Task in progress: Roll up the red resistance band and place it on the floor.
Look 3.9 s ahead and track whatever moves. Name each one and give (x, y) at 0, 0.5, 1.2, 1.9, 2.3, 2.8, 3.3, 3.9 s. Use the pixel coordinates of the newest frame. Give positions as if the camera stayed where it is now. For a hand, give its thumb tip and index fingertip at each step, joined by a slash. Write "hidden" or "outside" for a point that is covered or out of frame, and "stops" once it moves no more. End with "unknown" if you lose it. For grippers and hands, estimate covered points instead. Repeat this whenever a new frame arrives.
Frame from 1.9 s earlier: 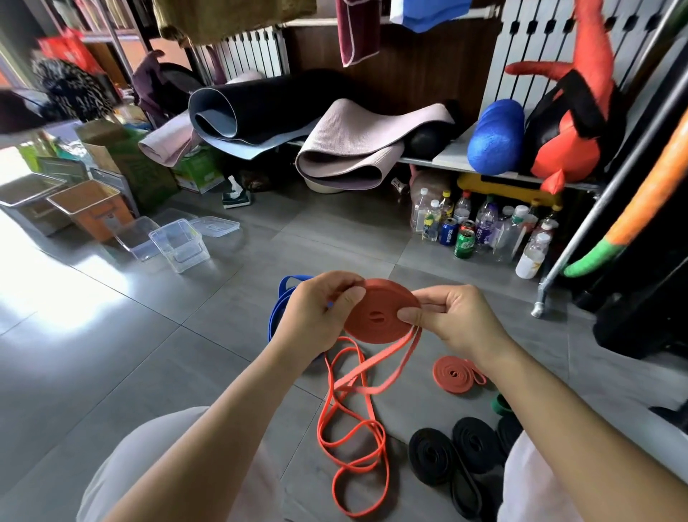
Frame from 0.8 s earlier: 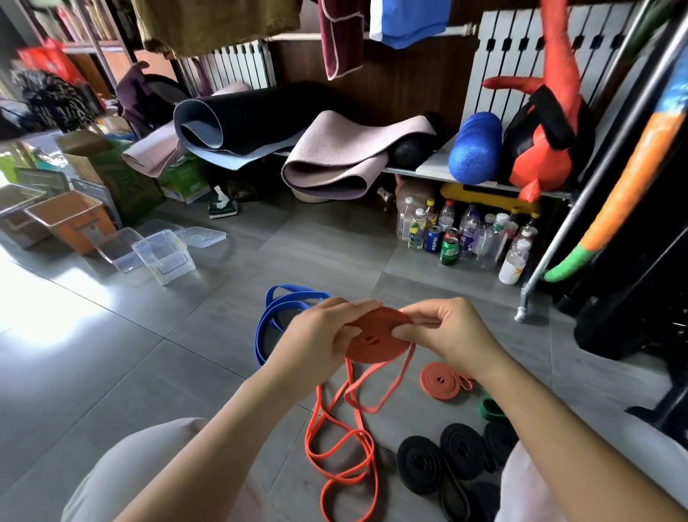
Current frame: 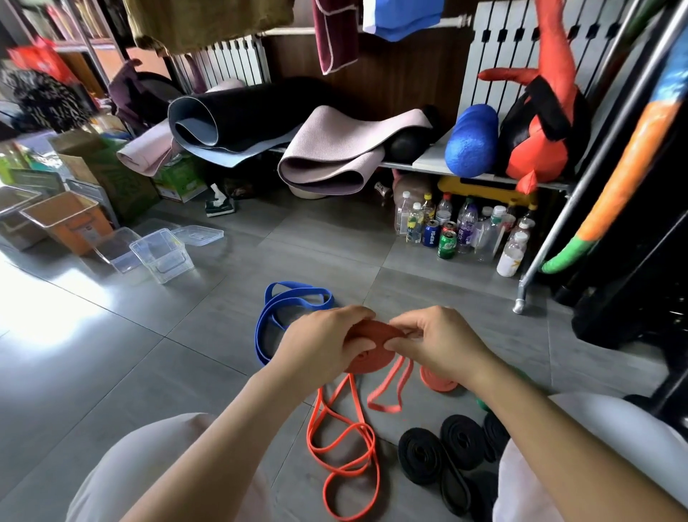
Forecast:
dull red resistance band: (371, 346) (358, 315) (375, 338) (379, 350) (364, 315) (371, 345) (359, 321) (371, 355)
left hand: (371, 333)/(379, 308) (345, 301)/(347, 295) (362, 325)/(387, 302) (374, 345)/(405, 309) (354, 308)/(367, 273) (361, 347)/(375, 289) (346, 314)/(365, 276) (363, 347)/(393, 308)
right hand: (383, 345)/(377, 334) (383, 328)/(380, 308) (384, 336)/(379, 315) (385, 341)/(379, 325) (394, 321)/(388, 300) (389, 337)/(382, 319) (388, 328)/(385, 307) (384, 341)/(379, 320)

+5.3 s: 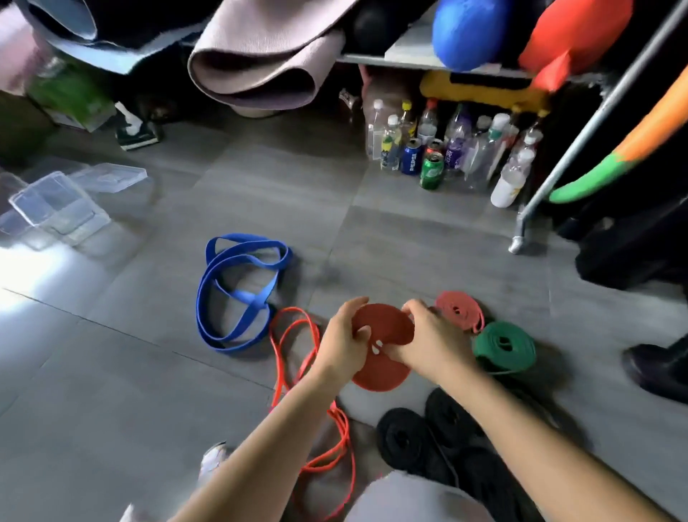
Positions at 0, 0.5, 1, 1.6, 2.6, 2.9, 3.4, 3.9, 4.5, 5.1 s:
dull red resistance band: (380, 347) (391, 376) (385, 367) stops
bright orange-red resistance band: (306, 393) (306, 393) (306, 393) (306, 393) (308, 410) (336, 370) (311, 359) (319, 357) (358, 388) (375, 437)
left hand: (361, 329)/(362, 300) (379, 364)/(375, 367) (381, 372)/(369, 343) (381, 378)/(371, 348) (321, 407)/(328, 404) (331, 356)/(336, 347) (282, 370)/(279, 344) (243, 500)/outside (219, 501)/outside outside
right hand: (376, 344)/(400, 312) (391, 376)/(410, 362) (404, 371)/(409, 367) (409, 370)/(411, 360) (358, 416)/(358, 403) (335, 383)/(332, 363) (312, 393)/(302, 357) (362, 413)/(351, 434) (388, 480)/(404, 459) (380, 516)/outside

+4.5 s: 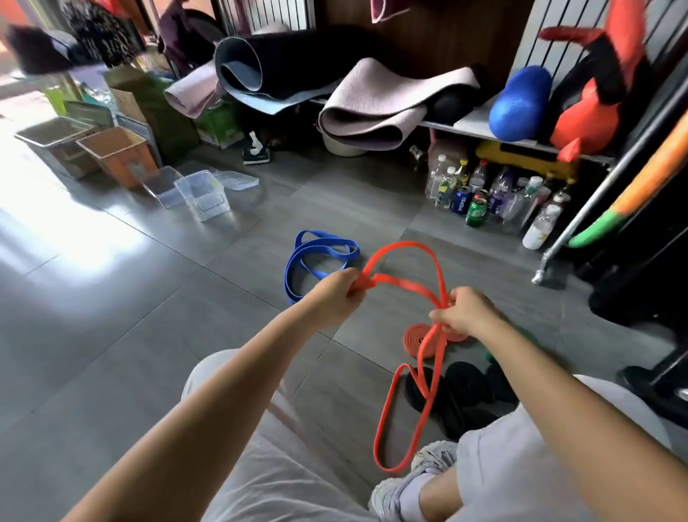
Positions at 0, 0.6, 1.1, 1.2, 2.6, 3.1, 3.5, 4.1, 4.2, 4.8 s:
bright orange-red resistance band: (414, 296) (423, 320) (411, 326) (403, 326) (416, 298) (421, 287) (418, 289) (422, 277) (421, 283) (429, 264)
left hand: (360, 290)/(359, 296) (362, 324)/(368, 323) (400, 301)/(398, 298) (408, 299)/(405, 297) (409, 305)/(406, 296) (413, 296)/(417, 289) (413, 298)/(416, 283) (420, 286)/(427, 274) (417, 292)/(420, 280) (421, 268)/(429, 260)
right hand: (431, 317)/(440, 312) (429, 314)/(430, 310) (422, 341)/(423, 324) (413, 323)/(419, 307) (421, 302)/(412, 296) (426, 298)/(423, 286) (416, 304)/(411, 288) (422, 289)/(424, 272) (421, 293)/(421, 278) (431, 281)/(432, 258)

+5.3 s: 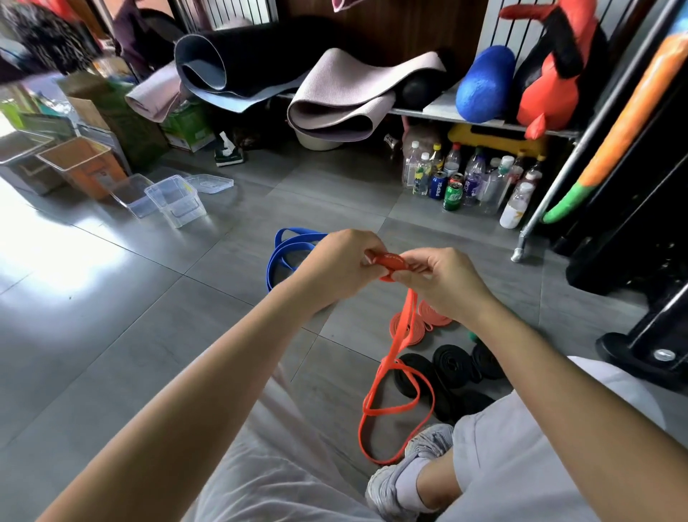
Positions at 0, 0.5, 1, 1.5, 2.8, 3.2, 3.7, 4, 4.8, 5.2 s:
bright orange-red resistance band: (390, 265) (392, 239) (389, 255) (395, 247) (395, 247) (393, 245) (384, 245) (388, 234) (382, 243) (385, 242)
left hand: (387, 263)/(388, 253) (383, 247)/(390, 234) (383, 252)/(389, 245) (391, 255)/(388, 240) (383, 241)/(390, 230) (383, 250)/(387, 236) (373, 244)/(378, 231) (379, 240)/(383, 226) (374, 241)/(377, 227) (378, 242)/(383, 236)
right hand: (390, 274)/(382, 265) (393, 256)/(394, 232) (385, 267)/(383, 253) (396, 264)/(394, 240) (401, 263)/(401, 245) (398, 262)/(398, 241) (394, 263)/(392, 246) (395, 250)/(397, 228) (391, 261)/(391, 245) (397, 254)/(397, 236)

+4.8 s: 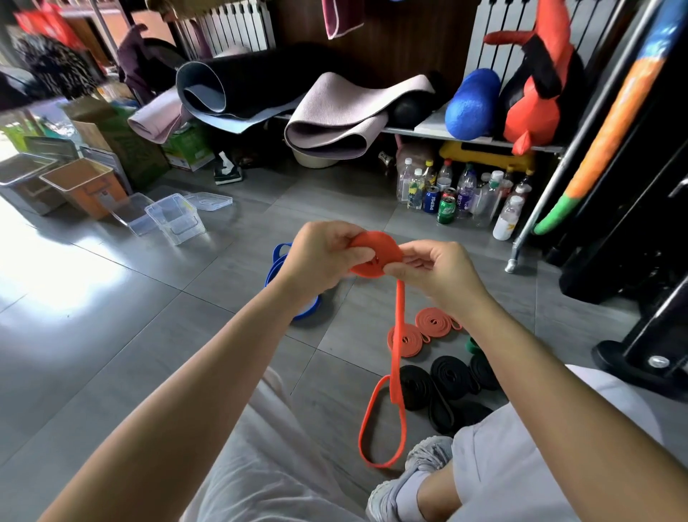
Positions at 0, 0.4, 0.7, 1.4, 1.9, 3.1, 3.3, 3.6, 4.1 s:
bright orange-red resistance band: (374, 254) (377, 253) (380, 276) (384, 270) (374, 245) (379, 238) (379, 251) (381, 285) (371, 242)
left hand: (367, 252)/(370, 239) (370, 253)/(376, 248) (370, 261)/(383, 244) (373, 269)/(372, 236) (359, 245)/(359, 229) (371, 247)/(368, 230) (376, 260)/(372, 249) (371, 275)/(385, 253) (360, 248)/(354, 229)
right hand: (383, 271)/(383, 256) (389, 264)/(388, 247) (386, 279)/(380, 269) (392, 278)/(388, 261) (389, 267)/(389, 248) (396, 260)/(396, 231) (395, 266)/(395, 243) (385, 289)/(378, 271) (392, 259)/(391, 238)

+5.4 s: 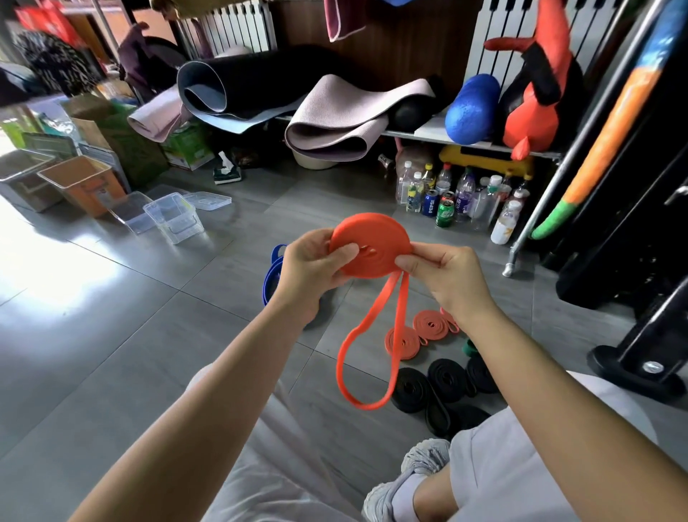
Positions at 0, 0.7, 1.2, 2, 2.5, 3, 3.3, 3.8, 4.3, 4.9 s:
bright orange-red resistance band: (370, 246) (373, 303) (369, 281) (370, 293) (377, 316) (342, 299) (330, 298) (319, 312) (350, 322) (372, 322)
left hand: (357, 249)/(353, 235) (378, 291)/(375, 280) (356, 277)/(358, 265) (361, 283)/(361, 266) (370, 311)/(390, 274) (335, 297)/(348, 262) (324, 296)/(335, 260) (312, 309)/(326, 277) (344, 316)/(363, 284) (367, 319)/(383, 286)
right hand: (398, 263)/(401, 238) (389, 296)/(378, 284) (395, 297)/(394, 272) (393, 304)/(391, 279) (384, 314)/(375, 295) (417, 356)/(414, 348) (430, 331)/(425, 326) (450, 311)/(455, 324) (427, 329)/(423, 321) (389, 329)/(388, 313)

